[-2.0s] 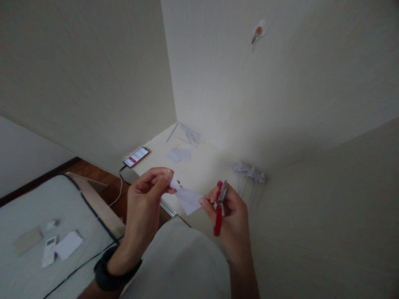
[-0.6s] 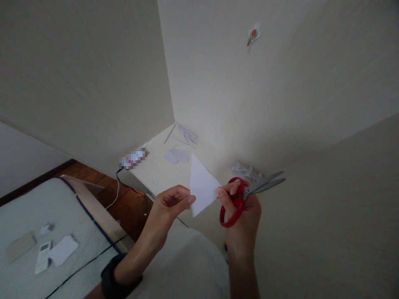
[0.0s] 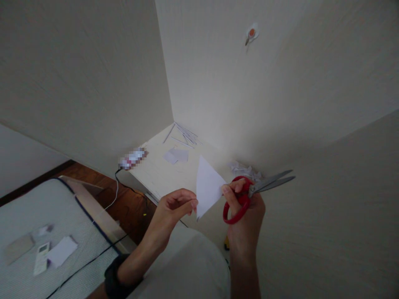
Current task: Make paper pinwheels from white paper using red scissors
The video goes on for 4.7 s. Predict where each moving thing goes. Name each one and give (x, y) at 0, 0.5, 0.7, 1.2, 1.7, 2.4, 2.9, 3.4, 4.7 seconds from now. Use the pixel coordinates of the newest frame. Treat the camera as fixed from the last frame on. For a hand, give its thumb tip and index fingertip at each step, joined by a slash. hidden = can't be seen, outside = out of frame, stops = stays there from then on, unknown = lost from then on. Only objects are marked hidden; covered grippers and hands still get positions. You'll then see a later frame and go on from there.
white paper square: (207, 186) (206, 187) (206, 188) (211, 183) (208, 182) (185, 223) (190, 215) (190, 213) (182, 196)
red-handled scissors: (250, 192) (250, 192) (250, 192) (255, 191) (253, 192) (229, 221) (208, 206) (209, 206) (235, 197)
left hand: (201, 201)/(196, 205) (202, 204)/(197, 207) (203, 208)/(197, 215) (199, 210)/(194, 218) (200, 209)/(192, 217) (183, 186)/(180, 186) (187, 196)/(184, 191) (181, 189)/(182, 191) (192, 200)/(191, 191)
right hand: (222, 186)/(235, 194) (222, 186)/(235, 194) (223, 186)/(235, 194) (226, 184)/(240, 193) (224, 185)/(237, 192) (204, 226)/(218, 224) (193, 211)/(202, 207) (195, 208)/(204, 204) (203, 200)/(218, 202)

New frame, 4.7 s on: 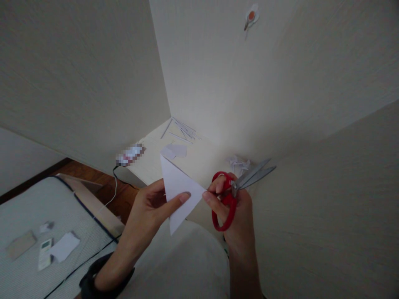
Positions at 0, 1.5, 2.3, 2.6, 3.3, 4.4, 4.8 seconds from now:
white paper square: (180, 189) (185, 181) (185, 180) (186, 179) (180, 177) (186, 180) (183, 188)
red-handled scissors: (234, 189) (233, 192) (234, 193) (234, 192) (230, 190) (220, 192) (216, 195)
right hand: (201, 193)/(217, 194) (200, 193)/(217, 194) (202, 193)/(216, 195) (203, 191)/(216, 194) (200, 195)/(214, 194) (199, 198)/(211, 197) (196, 202)/(206, 198)

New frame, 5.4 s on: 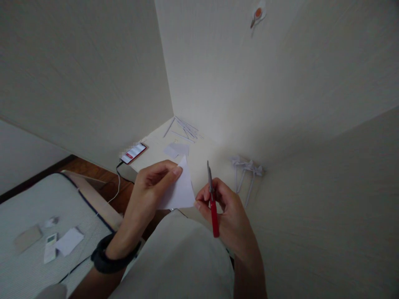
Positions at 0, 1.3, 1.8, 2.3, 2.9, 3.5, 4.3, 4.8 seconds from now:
white paper square: (180, 189) (174, 195) (182, 186) (175, 181) (189, 172) (169, 163) (159, 163) (159, 164)
red-handled scissors: (213, 201) (208, 202) (214, 198) (231, 188) (246, 187) (230, 192) (194, 211) (196, 209)
left hand: (183, 170)/(180, 178) (174, 162)/(176, 168) (192, 187)/(190, 177) (191, 188)/(188, 180) (184, 223)/(199, 202) (189, 179)/(181, 202) (182, 176)/(181, 189) (183, 175)/(179, 176)
right hand: (197, 204)/(205, 200) (194, 204)/(201, 202) (198, 202)/(206, 199) (201, 197)/(217, 195) (209, 188)/(224, 193) (242, 222)/(207, 205) (186, 231)/(182, 229) (192, 226)/(181, 225)

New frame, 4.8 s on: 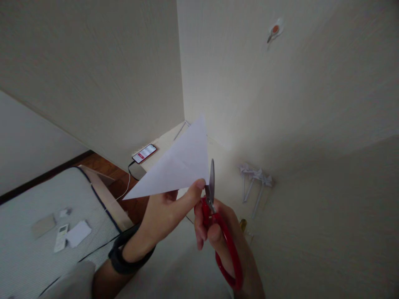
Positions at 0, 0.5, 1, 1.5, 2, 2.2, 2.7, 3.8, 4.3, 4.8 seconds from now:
white paper square: (178, 166) (177, 166) (177, 166) (177, 167) (177, 167) (177, 167) (176, 167) (189, 173) (203, 180) (214, 171)
red-handled scissors: (212, 213) (212, 212) (211, 211) (211, 210) (211, 210) (211, 210) (209, 208) (215, 202) (222, 204) (228, 212)
left hand: (200, 179)/(196, 179) (201, 179)/(201, 194) (201, 179)/(201, 191) (200, 179)/(196, 181) (200, 179)/(192, 186) (200, 178)/(191, 185) (200, 178)/(190, 187) (208, 190)/(191, 217) (212, 201)/(195, 227) (197, 183)/(186, 215)
right hand: (211, 229)/(196, 228) (210, 225)/(194, 230) (208, 225)/(190, 226) (207, 224)/(196, 227) (202, 220)/(200, 229) (201, 223)/(200, 229) (190, 214)/(200, 227) (210, 190)/(212, 187) (213, 198)/(215, 194) unknown

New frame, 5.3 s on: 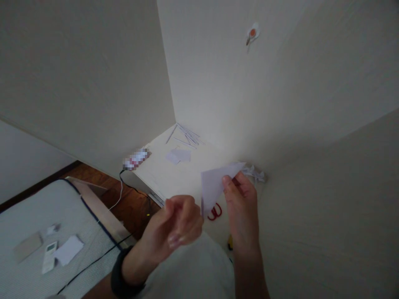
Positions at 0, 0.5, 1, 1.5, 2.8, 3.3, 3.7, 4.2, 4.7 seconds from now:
white paper square: (216, 183) (212, 191) (206, 187) (201, 187) (192, 192) (199, 196) (202, 198) (203, 197) (199, 196)
left hand: (172, 193)/(176, 229) (201, 205)/(200, 203) (214, 204)/(208, 188) (189, 182)/(183, 175) (192, 185)/(188, 192) (197, 190)/(195, 196) (197, 194)/(198, 191) (199, 191)/(198, 191) (193, 195)/(192, 202)
right hand: (222, 175)/(219, 174) (221, 180)/(218, 180) (218, 180)/(212, 177) (214, 190)/(209, 179) (230, 180)/(214, 182) (207, 194)/(205, 190) (210, 191)/(209, 186) (205, 195)/(207, 191) (214, 183)/(212, 182)

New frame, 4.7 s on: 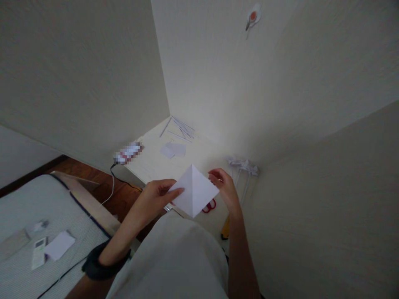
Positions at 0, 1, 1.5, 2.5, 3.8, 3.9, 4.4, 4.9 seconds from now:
white paper square: (193, 190) (178, 158) (193, 169) (164, 119) (190, 127) (189, 128) stops
red-handled scissors: (209, 204) (206, 177) hidden (243, 183) (196, 191) stops
left hand: (187, 189)/(186, 196) (167, 161)/(170, 161) (178, 172)/(178, 162) (168, 151)/(169, 168) (179, 158)/(172, 178) stops
right hand: (208, 178)/(207, 176) (197, 176)/(196, 174) (207, 171)/(217, 166) (249, 215)/(207, 192) (194, 203)/(181, 201) (194, 203)/(181, 201) (196, 206)/(180, 204) (197, 208)/(179, 203)

